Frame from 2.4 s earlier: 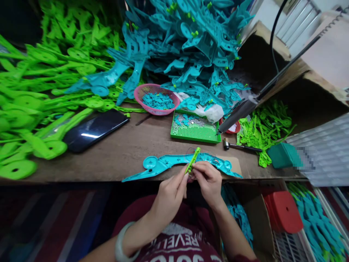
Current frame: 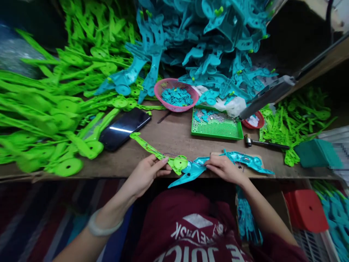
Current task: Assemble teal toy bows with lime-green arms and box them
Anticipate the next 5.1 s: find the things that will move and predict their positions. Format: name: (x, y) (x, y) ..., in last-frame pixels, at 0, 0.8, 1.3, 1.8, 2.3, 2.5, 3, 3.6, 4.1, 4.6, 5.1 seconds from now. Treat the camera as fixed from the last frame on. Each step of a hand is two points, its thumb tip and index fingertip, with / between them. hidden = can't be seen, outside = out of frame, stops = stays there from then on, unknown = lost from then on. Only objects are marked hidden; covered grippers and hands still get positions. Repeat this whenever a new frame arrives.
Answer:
lime-green bow arm: (160, 156) (169, 159) (172, 161) (175, 158) (177, 158) stops
teal toy bow body: (221, 159) (224, 158) (229, 161) (230, 163) (233, 165) (232, 163) (233, 163) stops
left hand: (172, 159)/(167, 162) (180, 162)/(174, 166) (185, 185)/(180, 175) (178, 163)/(182, 155) (180, 161)/(179, 156) (181, 161)/(178, 155) (178, 161)/(177, 161) (170, 167)/(182, 160) (177, 160)/(178, 161) (180, 159)/(177, 159) (178, 160)/(175, 164)
right hand: (205, 166)/(203, 169) (210, 166)/(205, 166) (176, 161)/(177, 163) (185, 165)/(183, 168) (193, 168)/(183, 168) (193, 170)/(183, 167) (189, 170)/(180, 169) (191, 168)/(183, 168) (192, 169)/(185, 169) (191, 170)/(187, 173) (191, 169)/(187, 173)

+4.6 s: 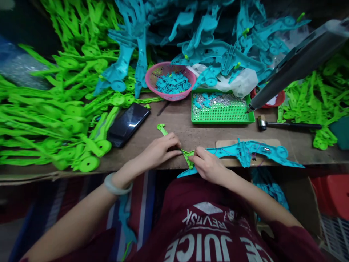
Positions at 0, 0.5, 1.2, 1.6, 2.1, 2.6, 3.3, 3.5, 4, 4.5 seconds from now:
left hand: (182, 150)/(179, 150) (179, 152)/(178, 155) (180, 151)/(182, 151) (180, 150)/(181, 150) (178, 148)/(181, 146) (176, 149)/(180, 148) (176, 148)/(178, 147) (174, 150)/(180, 147) (178, 142)/(179, 140) (176, 143)/(176, 143)
right hand: (194, 161)/(191, 164) (194, 161)/(191, 164) (196, 159)/(190, 162) (196, 159)/(190, 161) (197, 156)/(190, 158) (193, 158)/(188, 159) (188, 158)/(189, 160) (188, 140)/(191, 146) (187, 137)/(189, 137) (182, 141)/(181, 143)

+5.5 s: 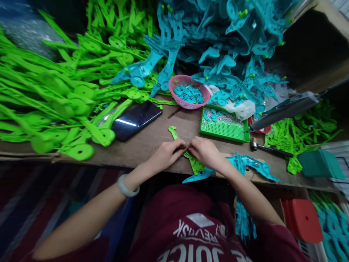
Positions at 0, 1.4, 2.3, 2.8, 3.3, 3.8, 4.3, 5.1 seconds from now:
left hand: (183, 149)/(185, 150) (187, 157)/(189, 154) (183, 159)/(191, 154) (190, 159)/(189, 155) (188, 158)/(190, 154) (189, 157)/(188, 156) (189, 156)/(189, 156) (189, 155)/(192, 154)
right hand: (188, 149)/(189, 151) (193, 156)/(193, 157) (193, 154)/(195, 156) (194, 158)/(192, 160) (194, 157)/(195, 160) (196, 159)/(191, 160) (197, 160)/(190, 159) (192, 152)/(195, 154)

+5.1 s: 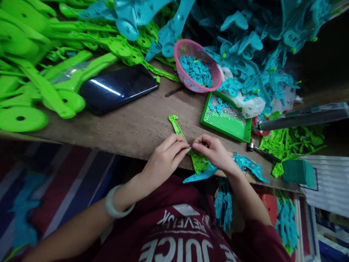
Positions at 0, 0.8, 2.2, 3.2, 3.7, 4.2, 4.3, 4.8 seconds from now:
left hand: (187, 148)/(190, 148) (184, 149)/(185, 153) (186, 152)/(187, 149) (187, 151)/(187, 149) (189, 151)/(187, 151) (190, 151)/(187, 153) (191, 152)/(187, 153) (191, 154)/(184, 153)
right hand: (192, 145)/(193, 148) (189, 148)/(190, 153) (192, 150)/(190, 154) (193, 150)/(192, 155) (193, 151)/(191, 156) (194, 157)/(187, 154) (194, 161)/(185, 154) (192, 166)/(186, 160)

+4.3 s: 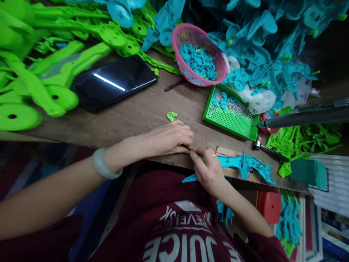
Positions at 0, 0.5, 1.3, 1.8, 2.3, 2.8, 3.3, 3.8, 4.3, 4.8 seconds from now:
lime-green bow arm: (189, 147) (189, 147) (190, 149) (191, 151) stops
teal toy bow body: (244, 164) (244, 164) (248, 166) (248, 170) (247, 168) (246, 167) (245, 167) stops
left hand: (191, 151)/(187, 152) (191, 153)/(184, 152) (192, 152)/(189, 151) (192, 154)/(188, 152) (191, 157)/(196, 156) (192, 156)/(197, 152) (196, 154)/(194, 151) (181, 153)/(192, 156) (189, 155)/(197, 157) (191, 158)/(197, 160)
right hand: (195, 161)/(186, 153) (193, 166)/(187, 159) (204, 155)/(205, 156) (198, 171)/(196, 170) (206, 173)/(201, 170) (209, 168)/(204, 167) (210, 168)/(204, 164) (207, 164)/(202, 162) stops

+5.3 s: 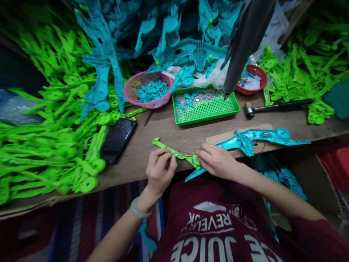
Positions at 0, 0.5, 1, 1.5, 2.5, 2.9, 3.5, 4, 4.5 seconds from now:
left hand: (174, 156)/(174, 156) (170, 159)/(174, 158) (177, 161)/(176, 160) (175, 159)/(175, 153) (177, 160)/(178, 153) (177, 157)/(181, 155) (177, 157)/(180, 156) stops
right hand: (198, 159)/(195, 158) (175, 156)/(180, 157) (175, 156)/(178, 158) (181, 153)/(180, 155) (182, 153)/(184, 155) stops

